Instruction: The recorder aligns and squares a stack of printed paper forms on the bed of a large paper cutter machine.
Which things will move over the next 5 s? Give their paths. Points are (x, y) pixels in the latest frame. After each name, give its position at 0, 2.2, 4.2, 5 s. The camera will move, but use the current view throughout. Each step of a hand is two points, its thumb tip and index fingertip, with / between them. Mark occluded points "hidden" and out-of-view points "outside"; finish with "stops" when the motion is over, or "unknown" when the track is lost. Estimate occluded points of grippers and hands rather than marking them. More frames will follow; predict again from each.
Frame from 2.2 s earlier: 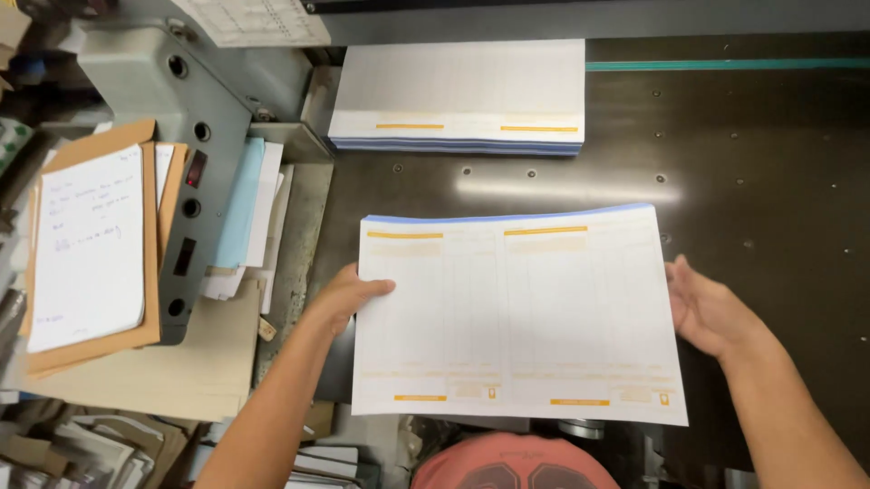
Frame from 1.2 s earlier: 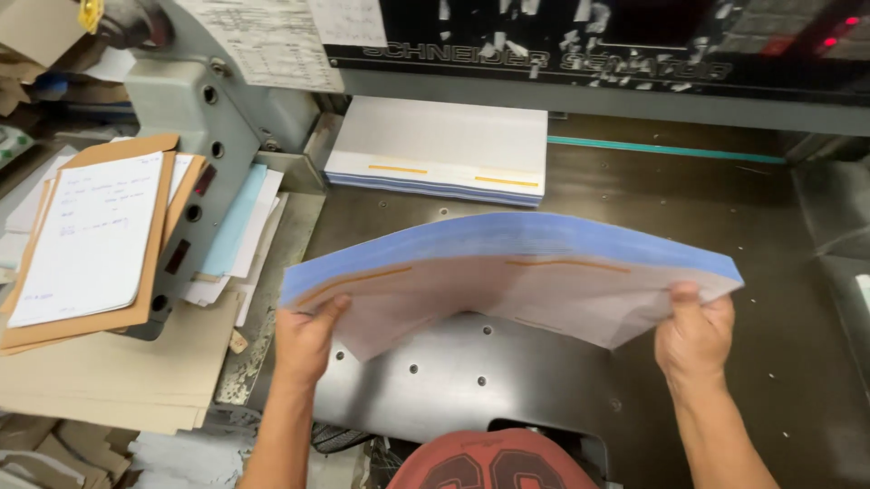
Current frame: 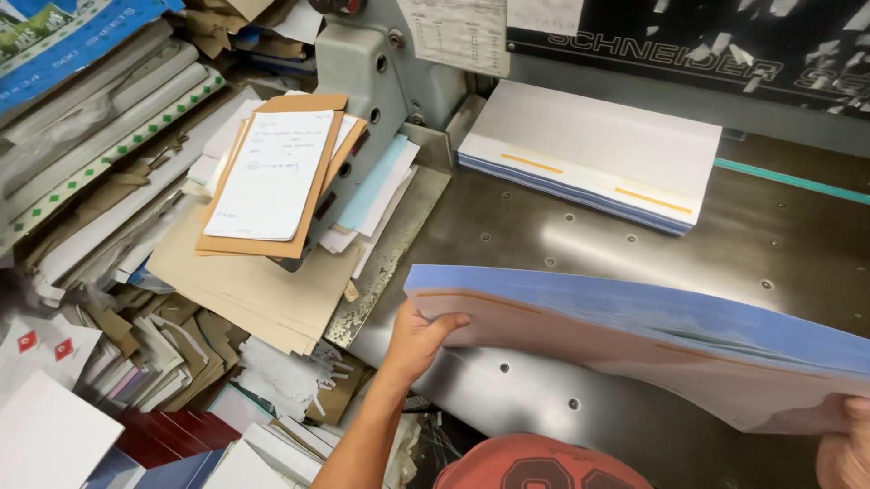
stack of printed forms with blue edges: (646, 346) (767, 416) (607, 347) (614, 163)
left hand: (466, 320)/(464, 298) outside/(628, 422) (461, 333)/(473, 303) (464, 155)/(522, 136)

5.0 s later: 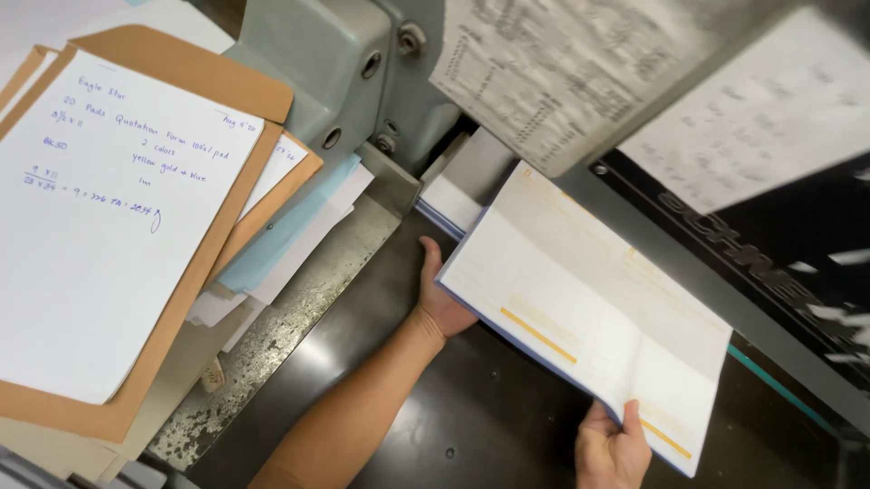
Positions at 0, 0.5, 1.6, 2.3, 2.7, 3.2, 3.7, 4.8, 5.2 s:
stack of printed forms with blue edges: (591, 310) (577, 256) (584, 275) (620, 285) (607, 280) (598, 280) (606, 278) (629, 296) (625, 293)
stack of printed forms with blue edges: (462, 183) (462, 183) (655, 349) (620, 335) (625, 345) (648, 370) (646, 367) (627, 347) (620, 344)
left hand: (421, 233)/(502, 237) (429, 228)/(496, 234) (466, 372)/(457, 340) (468, 459)/(463, 433) (472, 464)/(467, 438) (476, 469)/(470, 445) (478, 470)/(473, 445) (468, 458)/(457, 431) (471, 457)/(460, 431)
right hand: (640, 403)/(635, 383) (640, 318)/(632, 307) (631, 361)/(671, 354) (628, 368)/(665, 348) (621, 372)/(658, 354) (632, 385)/(652, 357) (642, 375)/(662, 352) (661, 369)/(660, 350) (654, 366)/(658, 347)

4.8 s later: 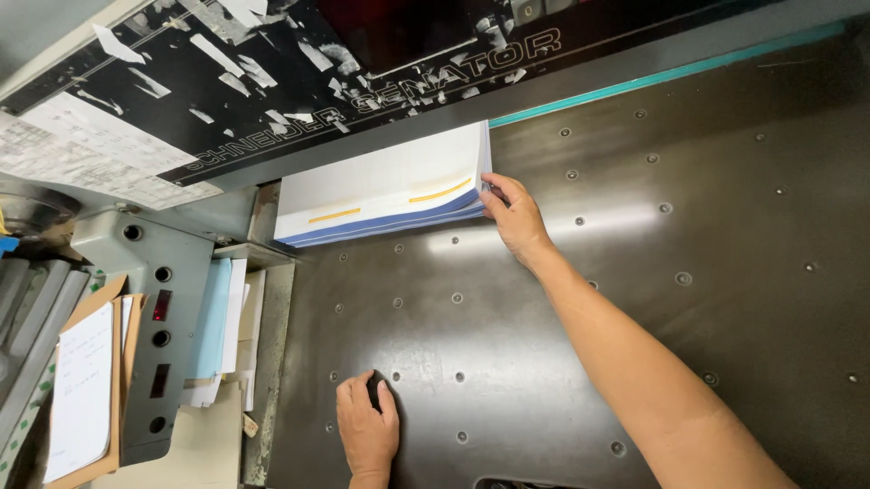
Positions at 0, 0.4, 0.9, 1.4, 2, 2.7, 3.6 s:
stack of printed forms with blue edges: (385, 182) (384, 182) (385, 179) (390, 191) (387, 194) (374, 196) (377, 201)
stack of printed forms with blue edges: (385, 227) (384, 227) (385, 226) (381, 236) (374, 234) (392, 242) (398, 246)
left hand: (382, 385)/(368, 373) (382, 383)/(368, 372) (403, 318)/(400, 306) (440, 197)/(473, 189) (420, 186)/(456, 176) (360, 351)/(350, 339) (352, 379)/(343, 374)
right hand: (483, 193)/(481, 176) (483, 194)/(480, 175) (489, 194)/(486, 172) (502, 197)/(498, 175) (490, 203)/(503, 171) (474, 170)/(484, 185) (454, 187)/(469, 189)

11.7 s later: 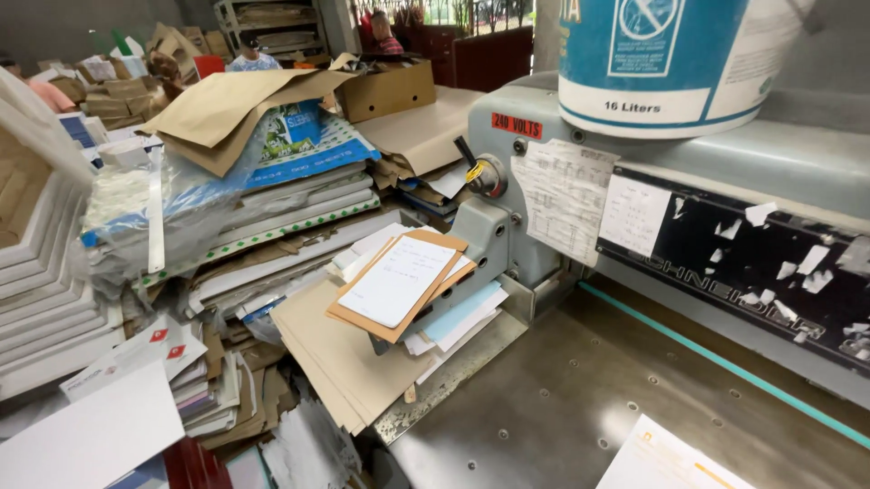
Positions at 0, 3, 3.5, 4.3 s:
stack of printed forms with blue edges: (673, 465) outside outside outside

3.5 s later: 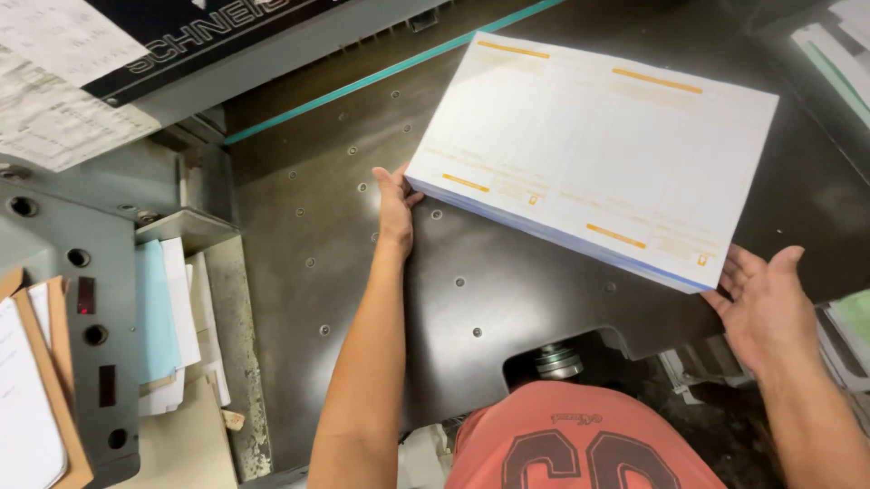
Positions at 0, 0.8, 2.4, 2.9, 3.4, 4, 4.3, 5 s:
stack of printed forms with blue edges: (591, 156) (553, 152) hidden hidden (470, 298) (549, 253) (545, 253) (518, 278)
stack of printed forms with blue edges: (555, 238) (524, 238) hidden hidden hidden (521, 174) (517, 189) (494, 211)
left hand: (378, 169)/(415, 157) (349, 185)/(396, 180) unknown
right hand: (797, 244)/(713, 243) (752, 231)/(683, 233) unknown

